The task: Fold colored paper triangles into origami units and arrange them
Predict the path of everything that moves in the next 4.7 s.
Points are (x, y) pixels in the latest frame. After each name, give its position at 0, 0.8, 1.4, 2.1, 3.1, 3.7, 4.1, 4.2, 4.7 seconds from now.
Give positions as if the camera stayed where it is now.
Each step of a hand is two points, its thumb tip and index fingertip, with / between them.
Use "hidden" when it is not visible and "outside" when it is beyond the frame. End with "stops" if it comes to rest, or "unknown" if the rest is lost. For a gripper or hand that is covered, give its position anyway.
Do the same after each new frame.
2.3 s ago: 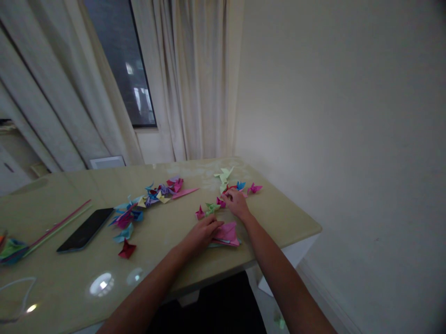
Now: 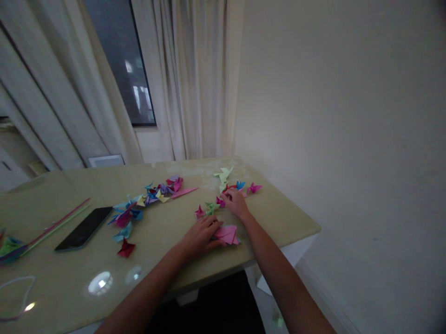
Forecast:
purple origami flower: (151, 196) (151, 196) (166, 199) (184, 202) (234, 199) (235, 202) (235, 205) (232, 205) (253, 198)
yellow origami flower: (162, 197) (162, 197) (162, 197) (162, 197) (143, 201) (157, 204) (172, 199) (177, 203) (182, 200)
left hand: (224, 243)/(224, 225) (184, 206)/(185, 205) (159, 205)/(159, 198) (181, 205)/(184, 196) (147, 209)/(144, 204) (152, 204)/(154, 201) (173, 198)/(172, 197) (178, 199)/(176, 198) (183, 201)/(181, 197)
right hand: (221, 195)/(223, 199) (216, 197)/(218, 200) (219, 199)/(221, 200) (224, 195)/(226, 198) (238, 196)/(238, 197) (239, 200)/(238, 198) (238, 202)/(239, 203) (238, 203)/(238, 204) (258, 196)/(257, 195)

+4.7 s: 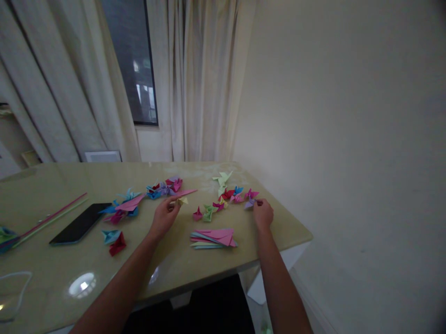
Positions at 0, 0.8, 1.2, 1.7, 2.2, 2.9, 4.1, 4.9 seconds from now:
pink paper triangle: (130, 204) (130, 204) (143, 200) (161, 196) (179, 201) (229, 232) stops
yellow origami flower: (183, 200) (218, 207) (223, 216) stops
stack of colored paper triangles: (210, 242) (210, 242) (210, 242) (210, 242) (210, 242) (210, 242) (225, 241) (225, 242)
left hand: (183, 201)/(181, 198) (168, 202)/(169, 197) (139, 202)/(141, 203) (163, 193)/(154, 186) (179, 197)/(177, 199) (215, 229)/(218, 227) (214, 231)/(215, 231) (214, 234)/(216, 230)
right hand: (255, 201)/(254, 200) (221, 207)/(221, 209) (226, 204)/(226, 211) (230, 202)/(229, 210) stops

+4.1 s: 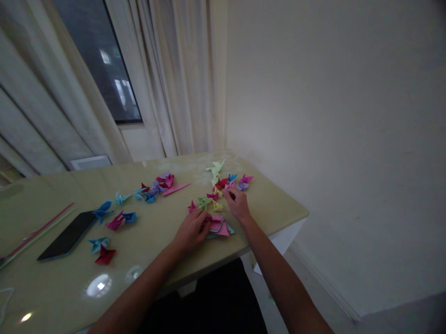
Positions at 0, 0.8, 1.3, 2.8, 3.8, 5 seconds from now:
pink paper triangle: (216, 225) (215, 224) (216, 223) (212, 221) (181, 208) (209, 225)
stack of colored paper triangles: (221, 230) (222, 232) (222, 231) (221, 231) (198, 234) (208, 234)
left hand: (210, 222)/(211, 222) (211, 224)/(213, 221) (214, 224)/(215, 223) (214, 229)/(214, 215) (193, 209)/(196, 199) (217, 230)/(214, 219)
right hand: (224, 190)/(224, 198) (224, 190)/(224, 199) (223, 191)/(224, 199) (223, 197)/(223, 202) (224, 215)/(221, 218) (223, 211)/(221, 214)

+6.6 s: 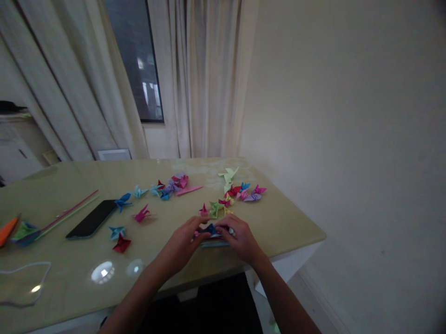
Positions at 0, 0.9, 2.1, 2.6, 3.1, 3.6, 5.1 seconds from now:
blue origami flower: (211, 230) (242, 208) (242, 208) hidden hidden hidden hidden
red origami flower: (121, 245) (186, 235) (242, 217) stops
light blue origami flower: (117, 232) (117, 232) (206, 239) (244, 208) stops
magenta origami flower: (142, 214) (142, 214) (142, 214) (143, 214) (200, 218) (242, 203) (264, 194)
blue origami flower: (164, 196) (164, 196) (164, 196) (164, 196) (164, 196) (164, 196) (206, 210)
left hand: (204, 231)/(207, 222) (178, 237)/(179, 235) (201, 237)/(206, 238) (140, 217)/(143, 213) (198, 226)/(199, 215) (194, 208)/(195, 198) (200, 217)/(204, 207)
right hand: (219, 227)/(216, 227) (211, 233)/(209, 226) (206, 238)/(204, 235) (255, 212)/(255, 213) (223, 220)/(222, 215) (247, 204)/(245, 204) (206, 208)/(206, 206)

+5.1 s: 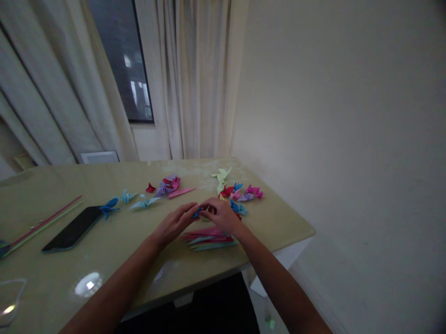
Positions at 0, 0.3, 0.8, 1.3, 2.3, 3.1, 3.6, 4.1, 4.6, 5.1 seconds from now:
pink paper triangle: (181, 193) (181, 193) (181, 193) (181, 193) (182, 208) (171, 200) (187, 202) (209, 208) (220, 214) (219, 217)
blue origami flower: (199, 212) (230, 200) (250, 205) (248, 209) stops
pale blue origami flower: (144, 204) (144, 204) (163, 199) (187, 210) (239, 194) (210, 193) stops
purple origami flower: (162, 190) (162, 190) (162, 190) (162, 190) (162, 190) (162, 190) (162, 190) (162, 190) (168, 198) (169, 199)
left hand: (192, 219)/(196, 209) (166, 202)/(164, 192) (171, 203)/(167, 191) (186, 213)/(188, 198) (178, 208)/(177, 209) (165, 201)/(168, 200) (183, 200)/(186, 203) (166, 198)/(164, 188) (166, 201)/(168, 198) (166, 200)/(170, 194)
right hand: (199, 210)/(199, 208) (233, 200)/(231, 200) (244, 200)/(242, 199) (196, 202)/(196, 203) (243, 197)/(242, 196) (216, 189)/(214, 192) (202, 190)/(204, 192) (210, 193)/(212, 198) (211, 196)/(211, 202) (205, 208)/(206, 212)

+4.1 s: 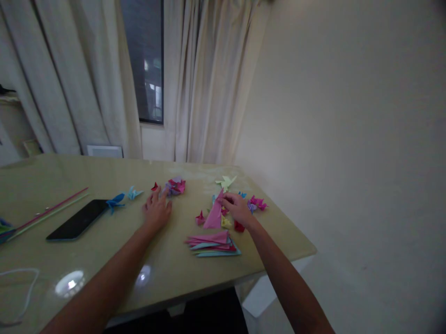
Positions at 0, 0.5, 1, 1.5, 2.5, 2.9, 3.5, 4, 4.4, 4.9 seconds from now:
pink paper triangle: (215, 214) (225, 222) (223, 225) (205, 235) hidden hidden (215, 233) stops
purple origami flower: (167, 190) (172, 200) (174, 201) (180, 203) (204, 217) (209, 221) (264, 212) (270, 212) (262, 213) hidden
purple origami flower: hidden (167, 188) (167, 188) (167, 188) (167, 188) (167, 188) (167, 188) (166, 191) (186, 185) (237, 206)
left hand: (171, 200)/(170, 189) (171, 202)/(172, 200) (171, 202)/(175, 196) (176, 201)/(179, 197) (200, 217)/(198, 223) (202, 222)/(200, 226) (169, 196)/(164, 195) (166, 195)/(162, 195) (186, 191)/(182, 191) (201, 206)/(203, 198)
right hand: (217, 199)/(218, 205) (219, 203)/(217, 209) (211, 214)/(212, 218) (200, 228)/(205, 228) (200, 227)/(202, 215) (205, 225)/(206, 220) (267, 211)/(267, 210) (265, 208)/(263, 206) (213, 200)/(211, 195) (239, 203)/(237, 205)

